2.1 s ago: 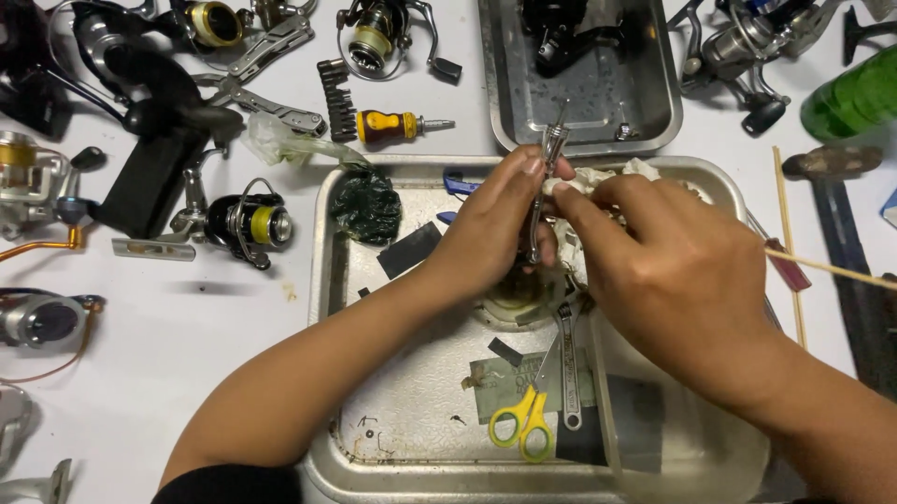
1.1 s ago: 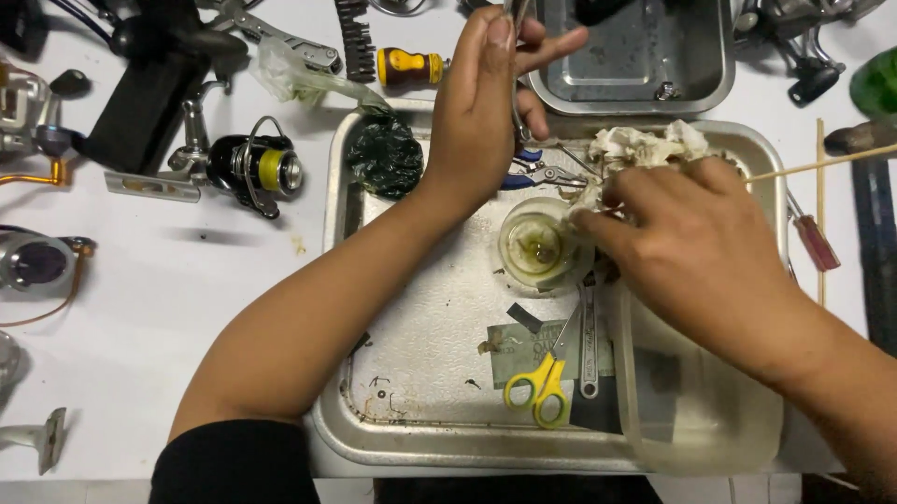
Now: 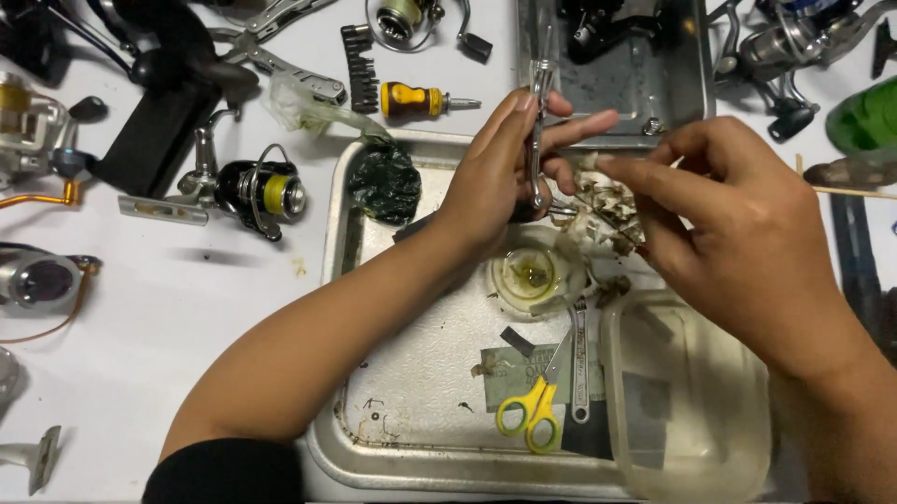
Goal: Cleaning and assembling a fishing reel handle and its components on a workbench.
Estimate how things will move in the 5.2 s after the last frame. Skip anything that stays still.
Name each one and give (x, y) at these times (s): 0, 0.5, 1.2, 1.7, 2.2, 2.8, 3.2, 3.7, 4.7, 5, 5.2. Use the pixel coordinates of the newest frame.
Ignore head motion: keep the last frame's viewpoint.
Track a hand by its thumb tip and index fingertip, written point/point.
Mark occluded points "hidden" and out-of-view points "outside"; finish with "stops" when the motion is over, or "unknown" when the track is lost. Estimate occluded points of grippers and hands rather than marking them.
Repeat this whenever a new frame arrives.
silver reel handle with black knob: (537, 133) (556, 139) (557, 112) (568, 113) (578, 115) (572, 118) (574, 112) (572, 117) (575, 191) (585, 201) (589, 201)
wooden skewer with tissue swab tip: (820, 189) (793, 217) (769, 288) hidden hidden (778, 308) (805, 329) (780, 282) (863, 166) (851, 157) (858, 156)
left hand: (529, 98)/(565, 122) (552, 115)/(589, 129) (555, 125)/(584, 107) (564, 134)/(590, 118) (567, 141)/(592, 122) (566, 138)/(595, 114) (563, 135)/(591, 131) (562, 132)/(579, 143) (579, 152)/(616, 176) (582, 168)/(616, 185) (586, 167)/(626, 189)
right hand: (642, 186)/(605, 164) (612, 163)/(583, 143) (583, 174)/(569, 148) (588, 182)/(569, 150) (581, 182)/(576, 157) (606, 187)/(575, 154) (593, 185)/(570, 151) (597, 182)/(567, 147) (682, 188)/(646, 169) stops

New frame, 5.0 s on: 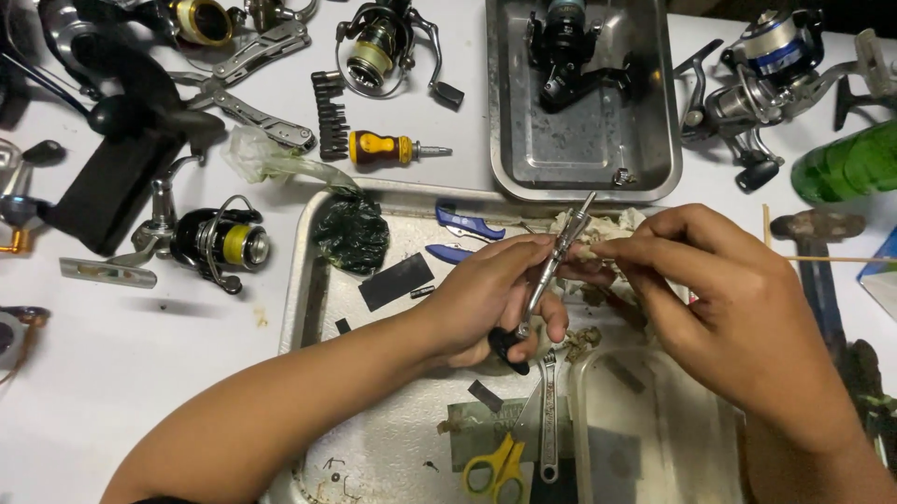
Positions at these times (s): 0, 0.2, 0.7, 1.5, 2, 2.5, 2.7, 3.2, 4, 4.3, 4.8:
silver reel handle with black knob: (549, 270) (553, 272) (587, 280) (592, 304) (590, 299) (589, 299) (591, 301) (576, 288) (578, 268) (583, 282) (591, 286)
wooden skewer with tissue swab tip: (802, 258) (808, 258) (678, 265) outside (892, 375) (857, 357) (848, 344) (838, 350) outside (892, 354) (883, 382)
left hand: (546, 239)/(581, 254) (549, 239)/(590, 260) (572, 304)/(593, 275) (575, 305)/(610, 291) (565, 297)/(604, 285) (565, 298)/(602, 285) (562, 299)/(603, 285) (554, 288)/(591, 266) (555, 274)/(593, 253) (568, 292)/(599, 267) (564, 285)/(600, 271)
right hand: (641, 269)/(606, 248) (646, 267)/(612, 249) (713, 271)/(686, 261) (694, 331)/(649, 316) (679, 325)/(636, 312) (650, 323)/(628, 305) (651, 319)/(630, 304) (663, 315)/(619, 293) (709, 301)/(673, 289) (673, 314)/(650, 303) (674, 321)/(639, 302)

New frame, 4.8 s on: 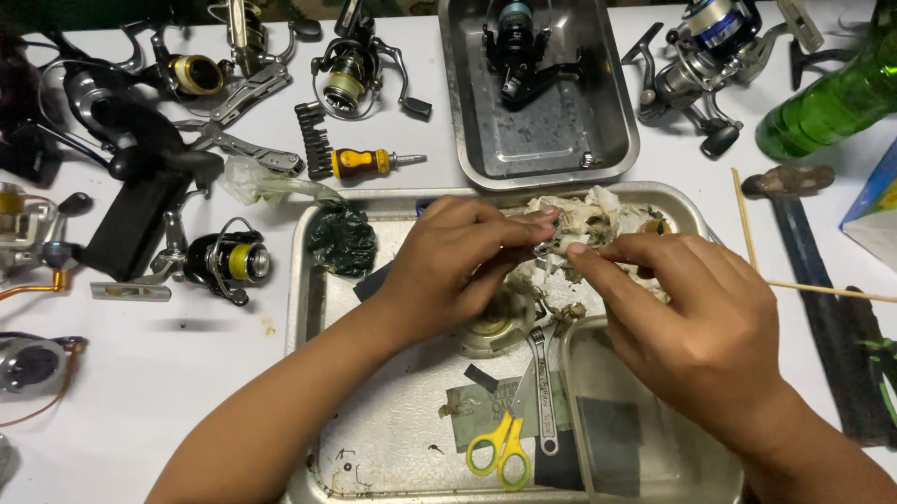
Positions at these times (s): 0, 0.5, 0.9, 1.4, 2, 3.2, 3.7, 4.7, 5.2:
silver reel handle with black knob: (542, 248) (545, 251) (556, 255) (556, 251) (557, 246) (545, 254) (529, 232) (541, 266) (534, 261)
wooden skewer with tissue swab tip: (785, 284) (770, 275) (763, 295) (751, 286) (756, 261) (794, 270) (793, 275) (734, 198) (704, 205)
left hand: (521, 252)/(545, 231) (531, 264)/(543, 228) (533, 248)/(552, 241) (528, 243)/(542, 231) (533, 263)/(548, 236) (519, 257)/(548, 237) (522, 244)/(533, 223) (542, 280)/(558, 249) (544, 286)/(553, 251)
right hand: (610, 264)/(575, 250) (581, 262)/(566, 249) (620, 291)/(576, 250) (611, 261)/(577, 251) (620, 259)/(577, 253) (595, 250)/(590, 249) (606, 259)/(589, 253) (586, 263)/(565, 260) (566, 273)/(560, 264)

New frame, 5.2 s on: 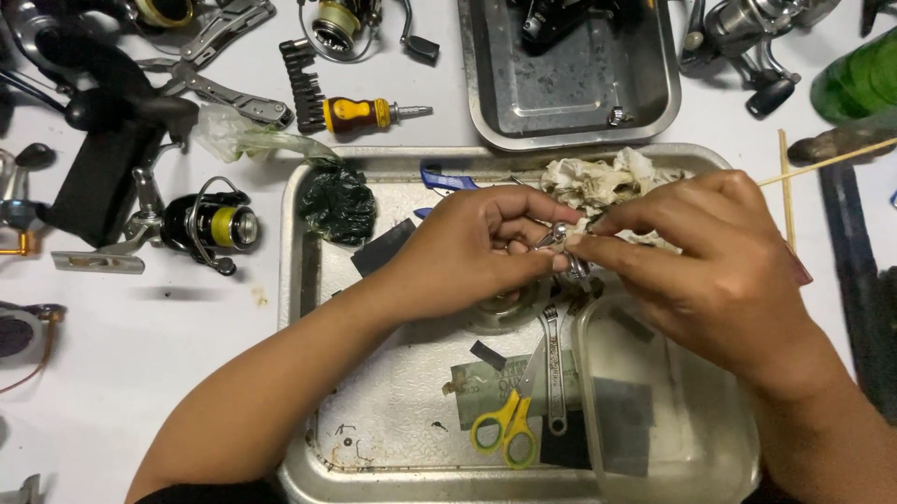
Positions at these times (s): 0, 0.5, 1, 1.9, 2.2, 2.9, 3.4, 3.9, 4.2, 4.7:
wooden skewer with tissue swab tip: (775, 179) (781, 159) (812, 160) (880, 188) (882, 260) (833, 313) (826, 307) (835, 306) (807, 315) (823, 316)
left hand: (569, 268)/(579, 226) (560, 267)/(578, 221) (565, 266)/(581, 225) (552, 243)/(547, 232) (552, 240)/(542, 239) (562, 248)/(533, 249) (554, 238)/(539, 238) (567, 267)/(554, 219) (571, 259)/(557, 213) (567, 266)/(560, 224)
right hand: (594, 253)/(588, 243) (601, 237)/(599, 224) (633, 215)/(594, 237) (666, 224)/(632, 220) (641, 246)/(627, 224) (619, 266)/(588, 257) (619, 273)/(588, 250) (619, 278)/(592, 253) (627, 268)/(581, 245) (618, 280)/(590, 256)

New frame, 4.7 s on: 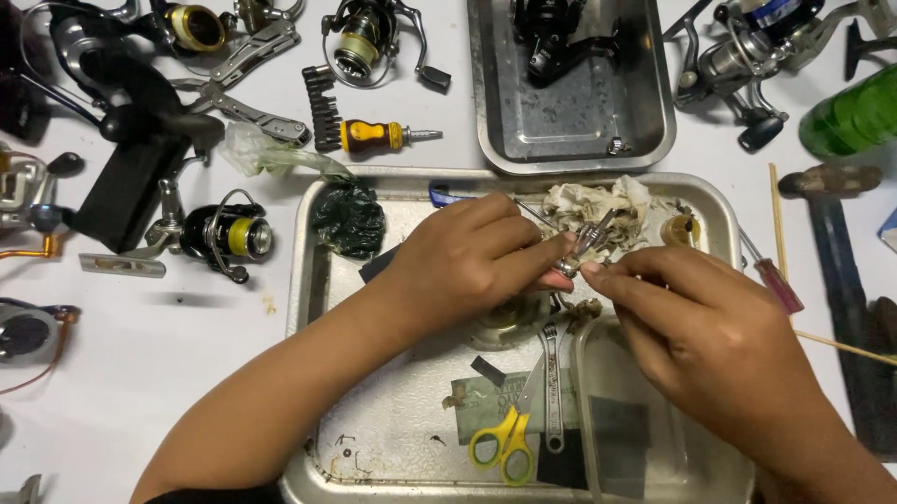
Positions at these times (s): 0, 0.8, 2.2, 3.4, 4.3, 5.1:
silver reel handle with black knob: (569, 260) (563, 241) (564, 251) (579, 275) (579, 265) (563, 228)
wooden skewer with tissue swab tip: (807, 336) (803, 324) (783, 336) (815, 305) (633, 247) hidden
left hand: (568, 283)/(562, 243) (566, 261)/(548, 232) (569, 272)/(547, 250) (566, 290)/(550, 266) (563, 286)/(552, 263) (555, 238)/(567, 252)
right hand: (616, 298)/(590, 275) (624, 274)/(588, 259) (618, 286)/(578, 257) (602, 299)/(593, 258) (613, 276)/(615, 226) (615, 230)/(610, 178)

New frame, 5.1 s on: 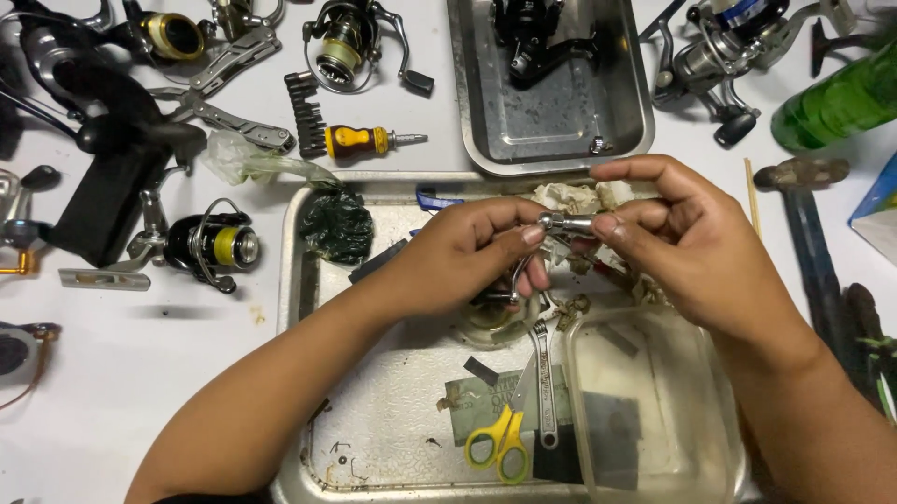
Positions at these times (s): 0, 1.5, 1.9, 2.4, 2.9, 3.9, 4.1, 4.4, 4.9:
silver reel handle with black knob: (549, 225) (529, 195) (527, 190) (530, 208) (546, 228) (531, 237) (532, 242) (536, 252) (535, 253)
wooden skewer with tissue swab tip: hidden (744, 314) (792, 329) (862, 350) (630, 218) (792, 288) (775, 244) (751, 183) (652, 187)
left hand: (542, 236)/(554, 249) (532, 215)/(552, 201) (527, 209)/(544, 203) (525, 220)/(541, 211) (551, 248)/(566, 223) (540, 258)/(536, 238) (543, 266)/(537, 244) (544, 275)/(543, 253) (548, 278)/(554, 259)
right hand: (600, 226)/(593, 175) (568, 212)/(546, 188) (571, 226)/(549, 203) (659, 226)/(651, 206) (605, 243)/(599, 229) (625, 242)/(596, 187) (640, 243)/(591, 199) (602, 258)/(577, 235) (592, 259)/(575, 254)

